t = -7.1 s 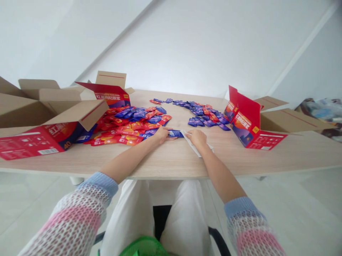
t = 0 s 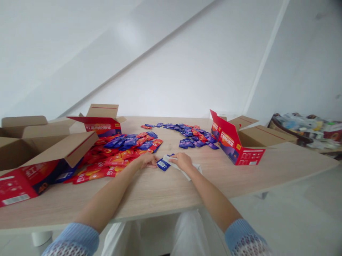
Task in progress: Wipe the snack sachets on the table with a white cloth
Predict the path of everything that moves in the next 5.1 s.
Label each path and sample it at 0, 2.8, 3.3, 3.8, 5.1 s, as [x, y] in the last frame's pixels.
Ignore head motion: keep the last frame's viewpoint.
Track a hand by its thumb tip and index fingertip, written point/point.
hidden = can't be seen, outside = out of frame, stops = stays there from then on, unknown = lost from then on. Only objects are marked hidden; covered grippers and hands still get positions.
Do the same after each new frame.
white cloth: [182, 168] [189, 165] [173, 174] [194, 164] [196, 164]
blue snack sachet: [166, 163] hidden hidden hidden [147, 146]
right hand: [169, 160]/[170, 158] [179, 154]/[181, 151] [164, 172]/[162, 170] [184, 156]/[185, 154] [186, 155]/[188, 153]

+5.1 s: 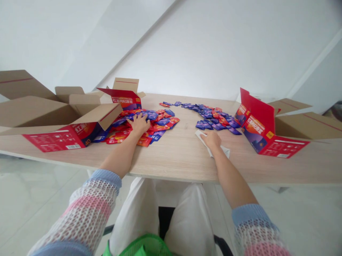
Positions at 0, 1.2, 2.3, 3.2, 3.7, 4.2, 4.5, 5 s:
white cloth: [211, 145] [209, 136] [203, 148] [201, 143] [208, 147] [207, 142] [197, 144] [208, 142]
blue snack sachet: hidden [199, 122] [182, 142] [185, 141] [187, 141] [188, 137] [189, 135] [186, 137]
left hand: [149, 120]/[148, 116] [205, 130]/[204, 124] [180, 148]/[181, 140] [183, 147]/[184, 138] [184, 147]/[185, 137] [184, 143]/[183, 134] stops
right hand: [201, 135]/[204, 133] [209, 125]/[210, 125] [185, 138]/[185, 137] [190, 135]/[189, 134] [192, 136]/[193, 135] [199, 129]/[199, 127] [182, 140]/[182, 135] [194, 134]/[197, 134]

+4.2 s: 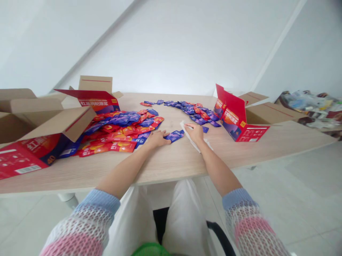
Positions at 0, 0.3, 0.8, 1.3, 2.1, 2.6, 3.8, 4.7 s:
white cloth: [193, 138] [184, 141] [194, 138] [182, 137] [200, 141] [188, 141] [186, 142] [184, 141]
right hand: [185, 127]/[184, 125] [169, 140]/[168, 135] [180, 132]/[183, 131] [172, 134]/[173, 131] [185, 131]/[189, 131] [177, 133]/[181, 130] [173, 139]/[174, 136] [175, 134]/[177, 133]

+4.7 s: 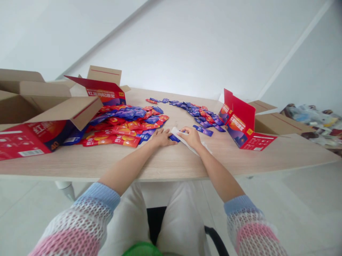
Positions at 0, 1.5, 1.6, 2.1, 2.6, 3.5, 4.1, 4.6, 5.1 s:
white cloth: [188, 142] [191, 142] [193, 142] [197, 138] [188, 142] [186, 143] [205, 145] [189, 141] [197, 142]
right hand: [180, 134]/[181, 133] [177, 134]/[177, 133] [180, 133]/[181, 132] [187, 126]/[188, 129] [176, 137]/[176, 134] [175, 138]/[174, 135] [188, 132]/[191, 132] [178, 134]/[178, 132] [183, 132]/[185, 132]

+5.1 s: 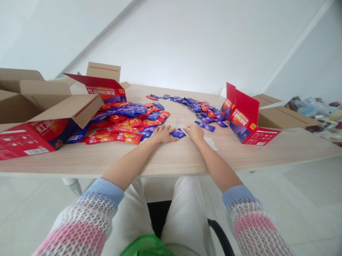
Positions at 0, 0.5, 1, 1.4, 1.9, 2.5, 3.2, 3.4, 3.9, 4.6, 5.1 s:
white cloth: [199, 138] [196, 136] [190, 139] [200, 138] [190, 138] [203, 139] [187, 136] [190, 137] [205, 141] [189, 139] [202, 140]
right hand: [184, 128]/[186, 127] [186, 126]/[187, 125] [177, 134]/[178, 132] [187, 129]/[188, 129] [179, 133]/[178, 128] [189, 128]/[191, 128] [178, 130]/[176, 125] [178, 132]/[178, 127] [191, 128]/[194, 126] [176, 134]/[178, 131] [188, 129]/[192, 128]

